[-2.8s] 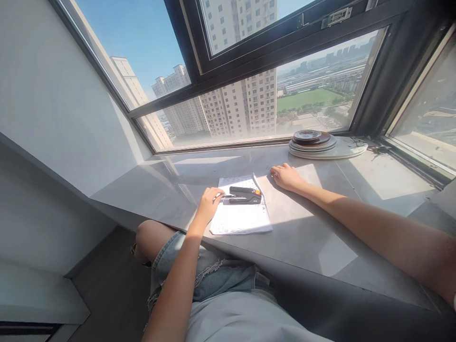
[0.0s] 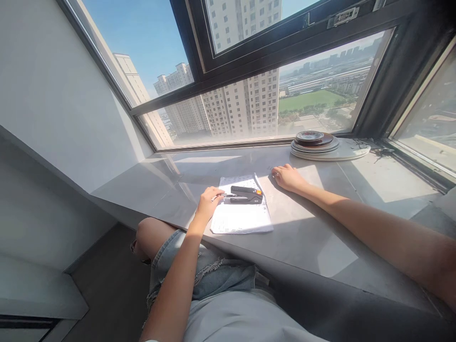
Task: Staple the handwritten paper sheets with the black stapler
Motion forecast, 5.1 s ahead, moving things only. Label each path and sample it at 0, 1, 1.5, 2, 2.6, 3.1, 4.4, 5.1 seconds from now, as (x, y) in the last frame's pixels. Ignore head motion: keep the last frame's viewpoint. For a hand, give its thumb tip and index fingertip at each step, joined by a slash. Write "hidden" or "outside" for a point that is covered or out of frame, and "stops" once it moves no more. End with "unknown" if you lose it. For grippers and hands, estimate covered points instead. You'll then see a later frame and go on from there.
black stapler with orange button: (246, 196) (246, 196) (246, 196) (246, 196) (246, 196) (245, 195) (263, 191) (261, 193)
handwritten white paper sheets: (242, 210) (242, 210) (242, 210) (242, 210) (242, 210) (242, 210) (227, 206) (230, 208)
left hand: (222, 195)/(226, 194) (222, 196)/(226, 196) (221, 196)/(224, 195) (222, 196)/(226, 196) (222, 197)/(221, 193) (226, 199)/(226, 195) (246, 214)/(252, 205) (241, 216)/(255, 205)
right hand: (277, 176)/(273, 177) (277, 176)/(274, 177) (276, 176)/(274, 177) (277, 176)/(274, 177) (276, 174)/(273, 174) (250, 203)/(245, 193) (264, 193)/(265, 192) (256, 187)/(266, 194)

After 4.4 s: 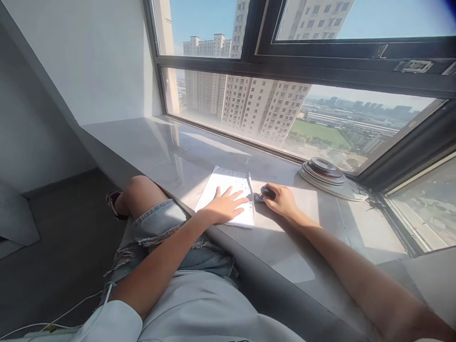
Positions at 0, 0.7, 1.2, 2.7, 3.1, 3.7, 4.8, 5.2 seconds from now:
black stapler with orange button: (266, 195) (265, 196) (264, 196) (263, 196) (263, 196) (262, 195) (270, 189) (274, 189)
handwritten white paper sheets: (227, 195) (229, 198) (229, 197) (238, 197) stops
left hand: (244, 209)/(251, 203) (238, 208)/(254, 204) (236, 211)/(256, 208) (259, 212)/(263, 209) (260, 213)/(264, 204) (260, 213)/(264, 205) (258, 213)/(264, 205) (257, 213)/(260, 202)
right hand: (267, 197)/(268, 196) (264, 189)/(270, 198) (264, 189)/(269, 198) (264, 188)/(265, 197) (265, 188)/(260, 193) (266, 187)/(262, 195) (274, 184)/(273, 191) (280, 183)/(277, 191)

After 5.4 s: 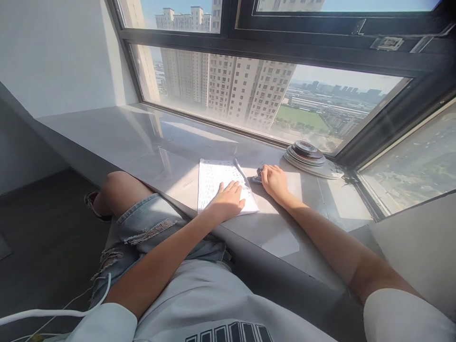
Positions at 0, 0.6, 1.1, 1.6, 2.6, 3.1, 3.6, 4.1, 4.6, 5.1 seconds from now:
black stapler with orange button: (259, 176) (260, 176) (225, 163) (261, 180) (260, 178) (195, 169) (214, 173) (231, 175) (232, 173) (231, 177)
handwritten white paper sheets: (224, 185) (222, 186) (224, 191) (260, 205) (217, 194) (199, 189) (218, 193) (233, 197) (234, 198) (229, 198)
left hand: (243, 199)/(244, 187) (242, 198)/(241, 187) (231, 187)/(236, 188) (188, 175)/(185, 170) (189, 175)/(185, 170) (174, 171)/(175, 165) (177, 174)/(179, 168) (208, 180)/(213, 171) (210, 182)/(216, 173) (203, 183)/(212, 175)
right hand: (265, 169)/(263, 177) (260, 178)/(261, 177) (223, 165)/(226, 166) (256, 178)/(261, 177) unknown

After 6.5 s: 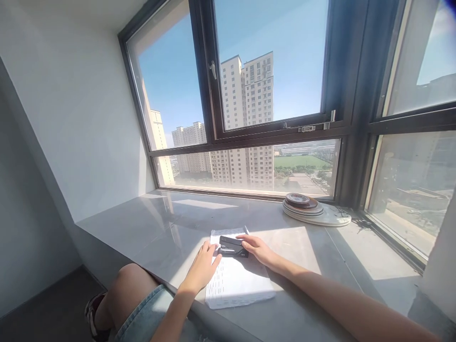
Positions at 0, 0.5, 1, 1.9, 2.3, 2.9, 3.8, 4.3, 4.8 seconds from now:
black stapler with orange button: (233, 247) (232, 247) (235, 254) (233, 256) (237, 246) (235, 252) (236, 250) (240, 251) (240, 251)
left hand: (220, 255)/(223, 247) (222, 260)/(217, 238) (214, 254)/(220, 253) (215, 250)/(214, 245) (220, 249)/(220, 249) (234, 256)/(232, 269) (240, 266)/(235, 269) (233, 254)/(232, 266) (198, 233)/(196, 225)
right hand: (241, 244)/(236, 242) (240, 243)/(237, 244) (244, 262)/(240, 256) (251, 259)/(231, 253) (239, 252)/(241, 251) (238, 260)/(231, 255) (242, 248)/(239, 248) (261, 235)/(262, 236) (253, 242)/(248, 234)

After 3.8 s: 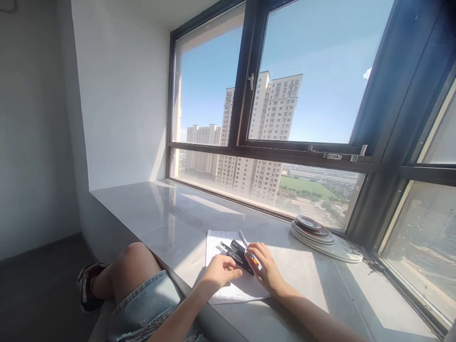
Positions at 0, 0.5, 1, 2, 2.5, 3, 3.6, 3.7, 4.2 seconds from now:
left hand: (246, 272)/(239, 274) (241, 258)/(236, 270) (205, 229)/(204, 221) (196, 233)/(194, 225) (201, 231)/(202, 222) (200, 232)/(206, 231) stops
right hand: (250, 255)/(246, 254) (266, 248)/(265, 249) (257, 253)/(252, 243) (264, 251)/(262, 253) (264, 252)/(262, 254) (264, 251)/(261, 251) (249, 254)/(240, 243) (247, 259)/(239, 244) (245, 264)/(237, 245)

